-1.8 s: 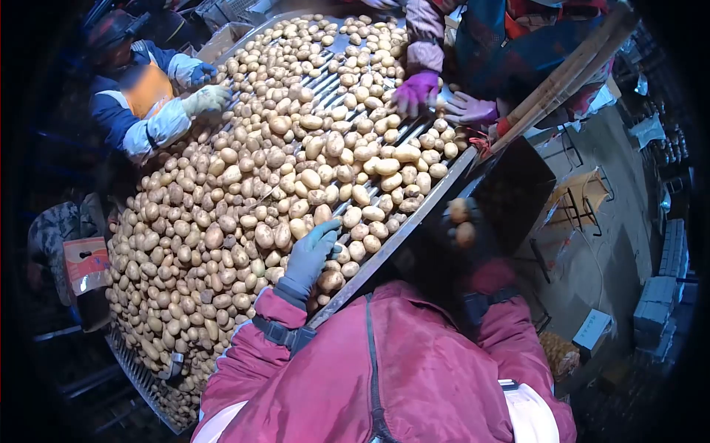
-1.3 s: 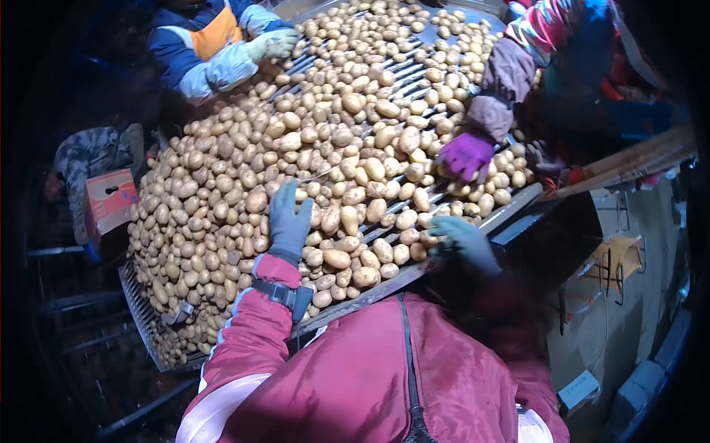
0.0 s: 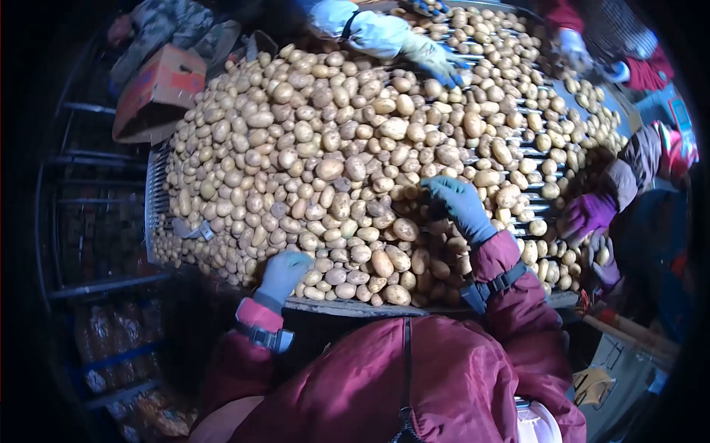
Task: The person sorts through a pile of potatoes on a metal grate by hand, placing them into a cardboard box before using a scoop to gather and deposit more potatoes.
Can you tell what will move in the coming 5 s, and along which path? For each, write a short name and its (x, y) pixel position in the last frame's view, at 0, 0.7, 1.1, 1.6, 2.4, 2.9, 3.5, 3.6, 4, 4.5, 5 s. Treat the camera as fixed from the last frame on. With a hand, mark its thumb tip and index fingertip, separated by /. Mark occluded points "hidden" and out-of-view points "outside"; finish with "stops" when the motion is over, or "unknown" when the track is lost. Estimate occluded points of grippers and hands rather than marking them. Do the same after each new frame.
dark blemished potato: (343, 184) (343, 184) (343, 184) (343, 184) (311, 236) (376, 226) (422, 257) (426, 259) (430, 259) (432, 301) (437, 314)
dark blemished potato: hidden (332, 185) (332, 185) (333, 184) hidden hidden (421, 275) (427, 276) hidden hidden hidden
left hand: (303, 266)/(307, 263) (311, 262)/(316, 254) (327, 261)/(333, 252) (266, 266)/(264, 260) (313, 227)/(315, 219) (348, 220)/(346, 198) (391, 161)/(389, 143) (413, 152)/(405, 130) (407, 177)/(404, 172) (402, 216)/(403, 203) (445, 305)/(449, 291)
right hand: (431, 189)/(424, 184) (333, 251)/(323, 241) (340, 273)/(335, 275) (333, 197)/(324, 184) (339, 195)/(350, 188) (372, 228)/(363, 218) (427, 242)/(409, 238) (440, 238)/(417, 237) (442, 246)/(423, 237) (426, 298)/(428, 273) (426, 310)/(443, 287)

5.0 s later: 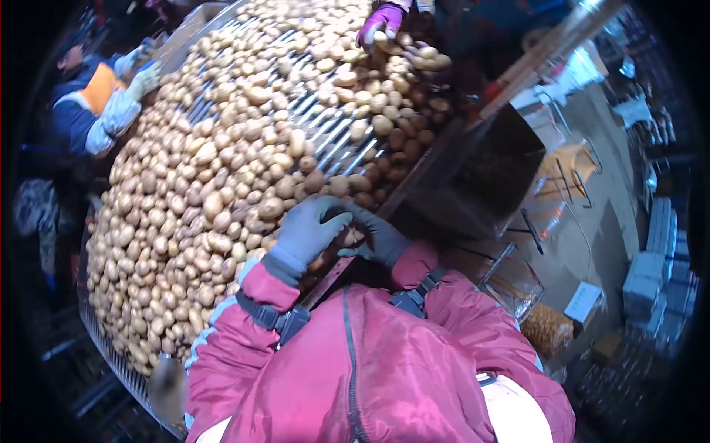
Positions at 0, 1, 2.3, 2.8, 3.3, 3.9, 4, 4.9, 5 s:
oval tan potato: hidden hidden hidden hidden hidden (207, 207) (217, 200) (325, 191) (324, 188)
left hand: (341, 219)/(335, 208) (213, 224)/(207, 221) (278, 170)/(264, 155) (225, 188)/(202, 177) (273, 231)/(247, 218) (217, 209)/(200, 197) (228, 205)/(219, 195) (233, 152)/(233, 145) (237, 155)/(231, 144)
right hand: (342, 244)/(337, 215) (526, 259)/(520, 259) (340, 120)/(330, 123) (310, 168)/(305, 173) (301, 234)/(298, 238) (303, 182)/(303, 200) (293, 183)/(292, 205) (305, 179)/(298, 188) (306, 179)/(295, 183)

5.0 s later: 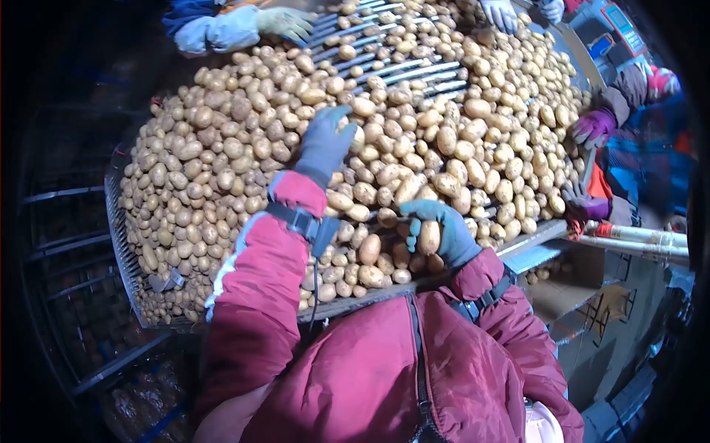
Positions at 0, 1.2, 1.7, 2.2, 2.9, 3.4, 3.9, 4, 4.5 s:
oval tan potato: (428, 237) (508, 337) hidden hidden hidden hidden hidden hidden hidden
oblong pale potato: hidden hidden (445, 191) (411, 227) (430, 281) (418, 267) (418, 288) (426, 295) (433, 287)
oblong pale potato: hidden hidden hidden hidden (357, 236) (358, 254) (418, 273) (432, 280) (437, 265)
left hand: (354, 136)/(353, 119) (442, 191)/(452, 171) (440, 199)/(445, 176) (390, 223)/(402, 219) (342, 257)/(344, 243) (361, 262)/(363, 234) (427, 291)/(434, 250) (429, 288)/(439, 250) (447, 287)/(455, 254)
right hand: (417, 218)/(403, 212) (525, 316)/(514, 311) (582, 342)/(582, 334) (437, 236)/(425, 230) (425, 257)/(414, 257) (431, 232)/(403, 235) (424, 255)/(412, 248) (438, 258)/(426, 254) (460, 248)/(441, 242)

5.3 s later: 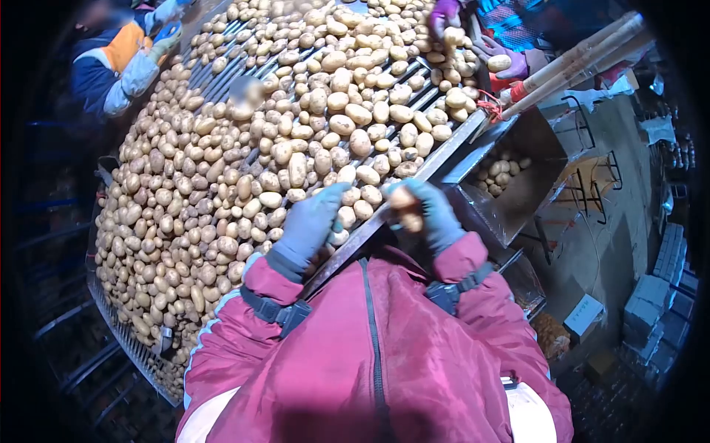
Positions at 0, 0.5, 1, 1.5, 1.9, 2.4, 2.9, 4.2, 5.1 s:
left hand: (340, 198)/(347, 188) (216, 264)/(216, 255) (237, 275)/(219, 267) (180, 257)/(168, 252) (218, 212)/(198, 203) (221, 179)/(199, 175) (275, 133)/(260, 117) (197, 157)/(180, 156) (322, 84)/(304, 66)
right hand: (410, 183)/(398, 189) (411, 166)/(402, 156) (266, 307)/(258, 299) (305, 179)/(296, 176) (279, 227)/(271, 228) (267, 214)/(259, 201) (295, 116)/(289, 118) (313, 104)/(309, 114) (332, 118)/(331, 123)

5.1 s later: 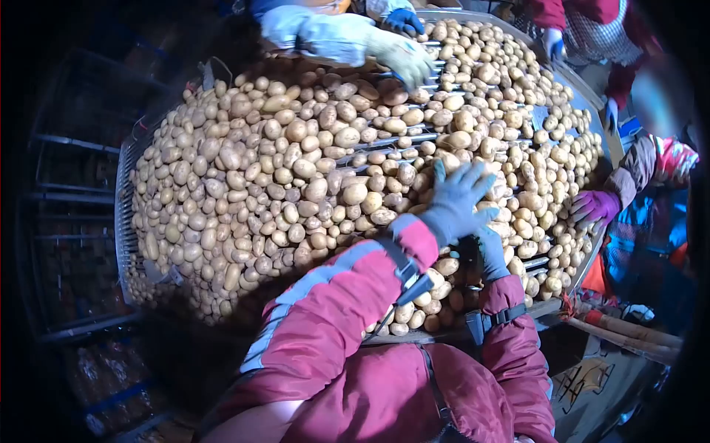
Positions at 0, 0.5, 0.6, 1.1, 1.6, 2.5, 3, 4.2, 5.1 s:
metal scoop: (162, 275) (162, 275) (162, 275) (162, 275) (162, 275) (162, 275) (162, 275) (144, 289) (511, 220)
left hand: (491, 214)/(489, 178) (432, 187)/(415, 163) (460, 202)/(448, 165) (314, 221)/(301, 198) (317, 225)/(300, 201) (316, 227)/(296, 202) (222, 278)/(235, 278) (153, 308)/(157, 315) (471, 332)/(468, 324)
right hand: (467, 229)/(462, 231) (413, 238)/(403, 219) (431, 238)/(424, 223) (442, 192)/(433, 176) (477, 131)/(475, 123) (476, 151)/(469, 136) (333, 257)/(325, 257) (334, 309)/(326, 305) (482, 266)/(450, 265)

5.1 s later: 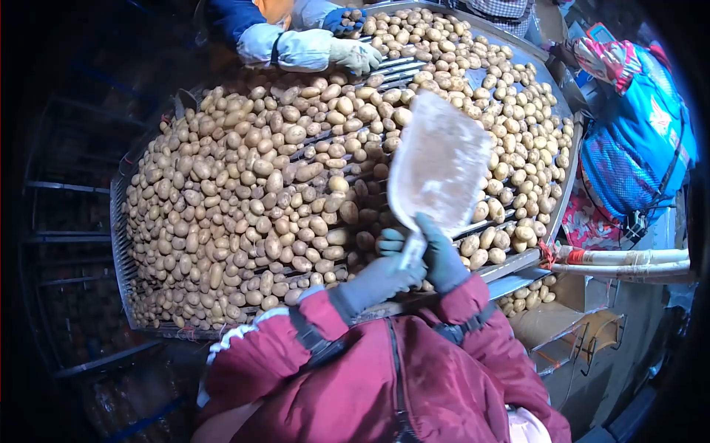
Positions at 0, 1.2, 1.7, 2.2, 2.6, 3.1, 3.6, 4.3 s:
metal scoop: (439, 166) (496, 234) (490, 246) (482, 250) (483, 249) (479, 251) (472, 244) (467, 235)
small elongated potato: hidden hidden hidden hidden (468, 233) (470, 267) (465, 264) (458, 251)
left hand: (421, 281)/(422, 276) (386, 214)/(387, 193) (399, 186)/(407, 179) (426, 197)/(423, 186) (404, 197)/(405, 193) (426, 204)/(426, 189) (388, 209)/(387, 194) (361, 178)/(354, 168)
right hand: (423, 216)/(395, 224) (491, 283)/(481, 287) (491, 292)/(487, 290) (491, 297)/(484, 298) (491, 294)/(483, 299) (490, 296)/(484, 301) (485, 291)/(480, 293) (480, 282)/(475, 286)

